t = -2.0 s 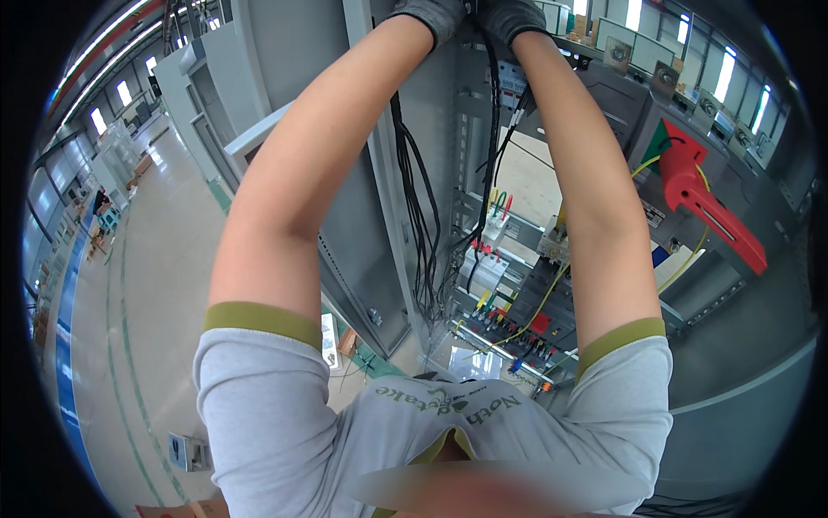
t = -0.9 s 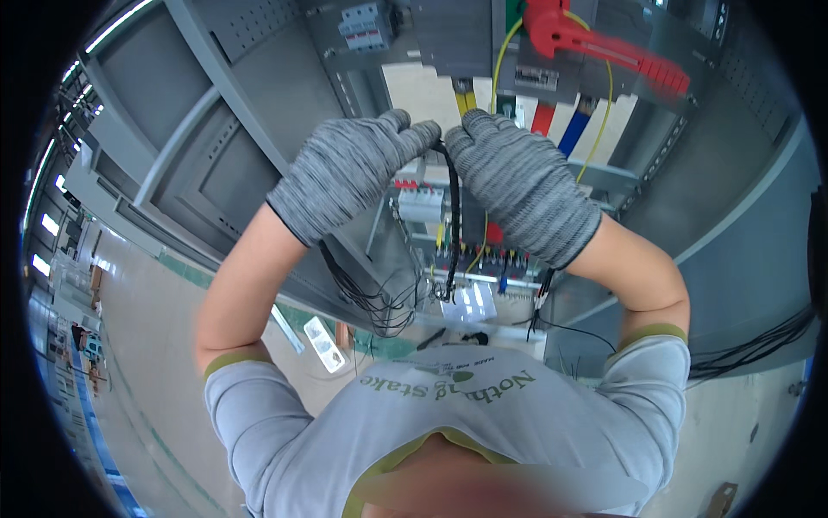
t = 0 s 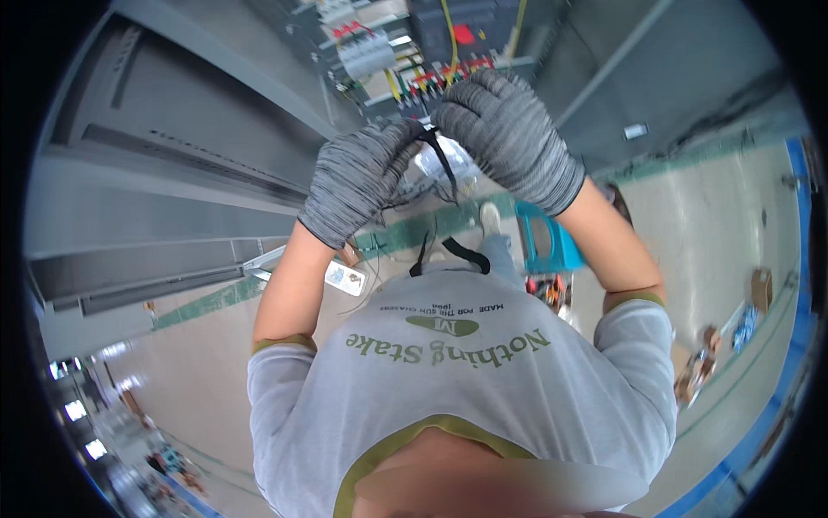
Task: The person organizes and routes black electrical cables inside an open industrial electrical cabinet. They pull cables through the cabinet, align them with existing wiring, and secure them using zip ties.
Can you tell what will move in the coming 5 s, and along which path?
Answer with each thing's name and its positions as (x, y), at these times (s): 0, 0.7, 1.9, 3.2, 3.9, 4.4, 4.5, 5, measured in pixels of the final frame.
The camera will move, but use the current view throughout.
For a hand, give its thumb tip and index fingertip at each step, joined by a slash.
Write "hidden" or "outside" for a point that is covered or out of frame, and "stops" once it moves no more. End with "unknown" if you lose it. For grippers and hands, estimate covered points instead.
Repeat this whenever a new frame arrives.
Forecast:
black cable bundle: (431, 140) (495, 216) (507, 234) (529, 225) (523, 213) (514, 174) (502, 146) hidden
black zip tie: hidden hidden hidden hidden hidden (644, 237) (653, 221) (618, 108)
left hand: (416, 147)/(417, 129) (488, 228)/(486, 211) (500, 240)/(492, 237) (513, 209)/(515, 209) (506, 197)/(509, 195) (504, 170)/(506, 172) (502, 148)/(501, 149) unknown
right hand: (459, 139)/(443, 122) (503, 229)/(496, 220) (499, 255)/(493, 246) (604, 262)/(604, 258) (612, 247)/(614, 247) (652, 254)/(651, 249) (663, 237)/(661, 231) outside

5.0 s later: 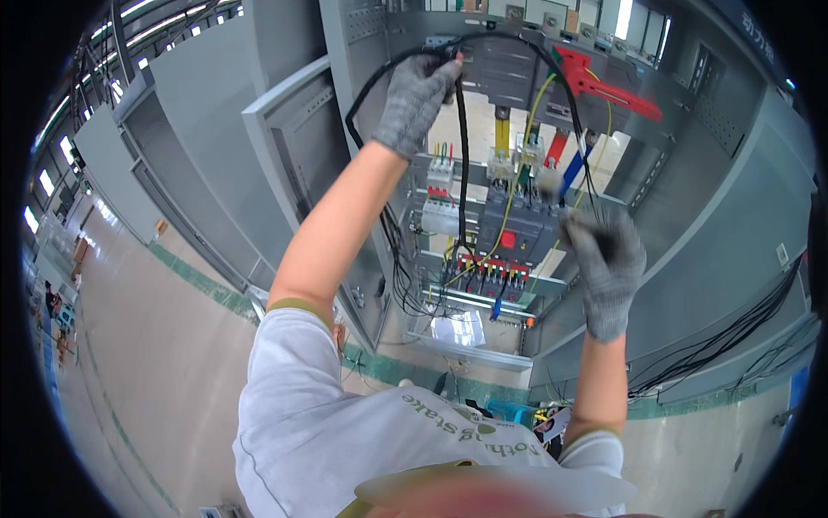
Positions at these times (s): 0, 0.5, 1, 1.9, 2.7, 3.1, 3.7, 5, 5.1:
black cable bundle: (453, 49) (406, 14) (394, 31) (407, 50) (416, 25) (413, 22) (402, 38) (413, 36) (415, 34)
black zip tie: (591, 340) (535, 136) outside (439, 5) (451, 1) outside (425, 4) outside outside
left hand: (460, 65)/(462, 73) (403, 21)/(406, 24) (399, 33)/(405, 37) (415, 56)/(422, 56) (419, 14)/(409, 8) (420, 16)/(416, 11) (412, 31)/(402, 23) (414, 27)/(399, 16) (412, 24)/(404, 17)
right hand: (577, 228)/(581, 217) (480, 22)/(478, 15) outside (459, 1)/(462, 5) outside outside (442, 3)/outside (415, 10)/(411, 11) (417, 11)/(412, 11)

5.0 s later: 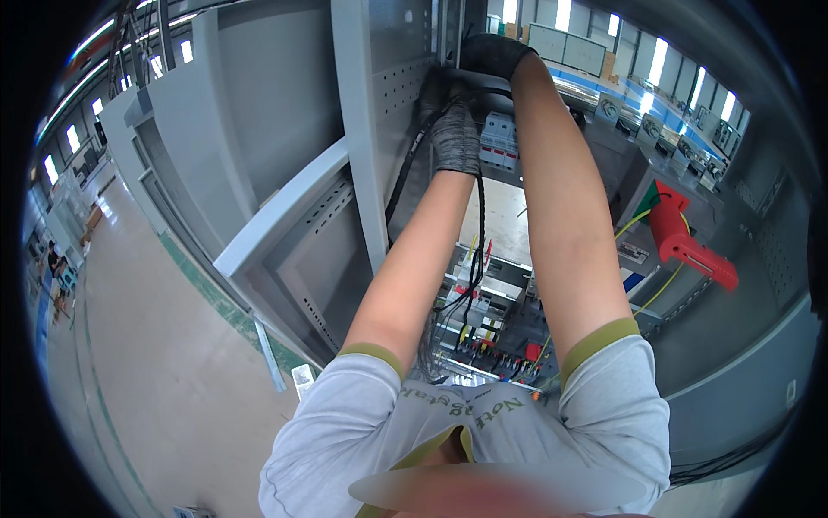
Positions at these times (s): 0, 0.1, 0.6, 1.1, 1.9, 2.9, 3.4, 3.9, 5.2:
black cable bundle: (459, 98) (462, 96) (462, 87) (460, 95) (460, 78) (474, 79) (449, 75) (459, 80) (449, 82)
left hand: (462, 87)/(444, 69) (460, 82)/(451, 70) (458, 85)/(452, 73) (447, 85)/(450, 80) (487, 104)/(477, 102) (460, 95)/(443, 78) (424, 117)/(416, 105) (434, 99)/(432, 73) (449, 16)/outside

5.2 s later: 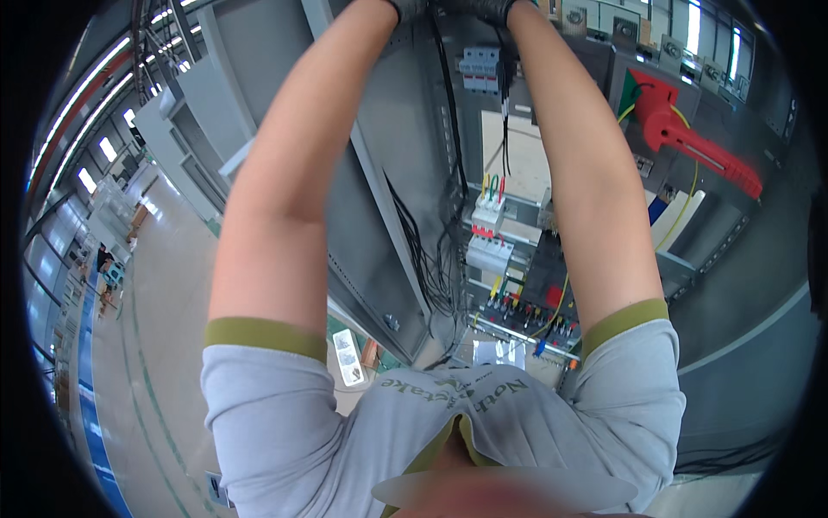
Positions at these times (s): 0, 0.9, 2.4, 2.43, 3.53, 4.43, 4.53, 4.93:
black cable bundle: (437, 36) (436, 26) (433, 32) (437, 32) (427, 22) (438, 25) stops
left hand: outside (425, 0)/outside (414, 3)/outside (411, 4)/outside outside outside outside outside
right hand: (433, 14)/(445, 15) (442, 17)/outside (433, 7)/(440, 4) (434, 7)/(440, 4) (434, 12)/(440, 10) (445, 8)/(453, 8) stops

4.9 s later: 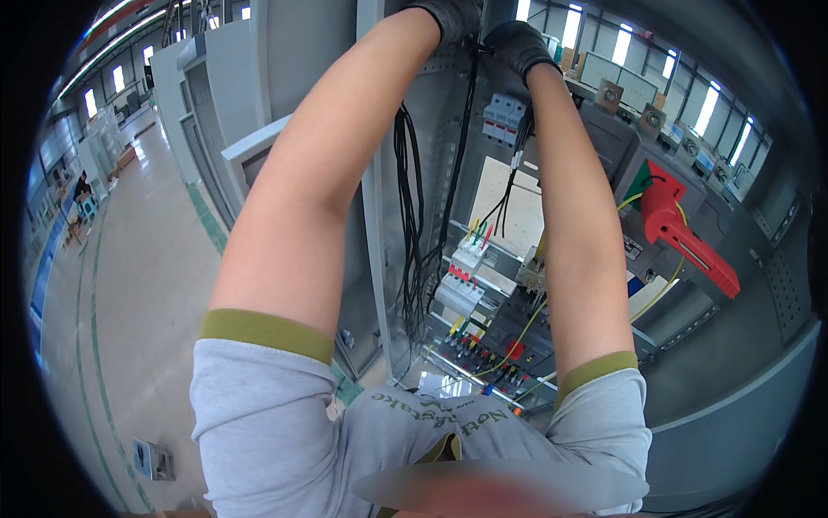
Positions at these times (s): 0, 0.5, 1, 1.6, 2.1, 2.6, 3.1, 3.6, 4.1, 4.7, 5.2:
black cable bundle: (475, 57) (481, 58) (471, 57) (469, 61) (463, 71) (465, 69) (479, 65) stops
left hand: (469, 13)/(467, 15) (477, 17)/(475, 18) (471, 14)/(469, 16) (471, 15)/(469, 15) (468, 23)/(464, 19) (463, 13)/(460, 13) (471, 24)/(467, 19) (476, 20)/(469, 23) (479, 19)/(469, 20) (476, 28)/(470, 27) (483, 38)/(473, 31)
right hand: (493, 40)/(494, 40) (499, 45)/(499, 43) (491, 39)/(498, 40) (475, 41)/(487, 45) (476, 45)/(483, 44) (477, 47)/(482, 43) (493, 42)/(493, 31) (488, 51)/(494, 32) (481, 46)/(494, 27) (491, 36)/(493, 36) (485, 36)/(493, 36)

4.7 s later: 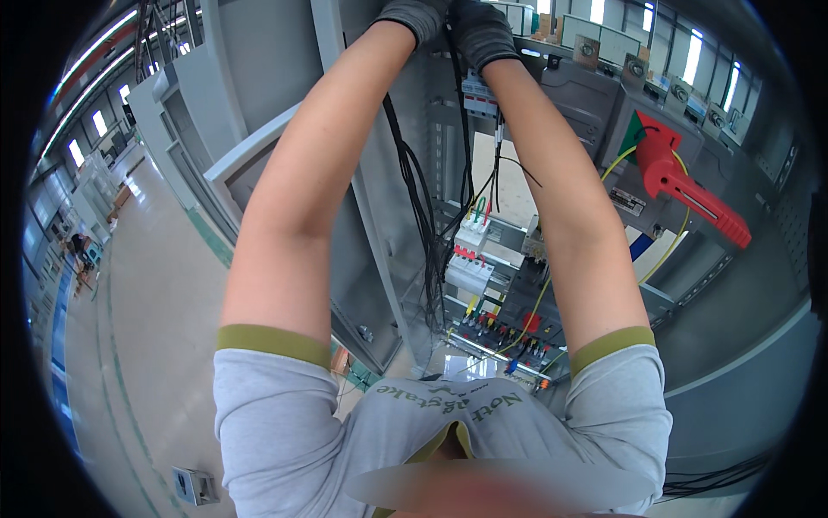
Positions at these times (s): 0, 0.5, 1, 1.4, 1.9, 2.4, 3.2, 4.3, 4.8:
right hand: (455, 13)/(456, 12) (448, 14)/(456, 12) (450, 13)/(460, 12) (447, 28)/(453, 20) (449, 23)/(453, 19) (448, 22)/(452, 18) (449, 26)/(457, 29) (454, 21)/(461, 22) (451, 21)/(462, 20)

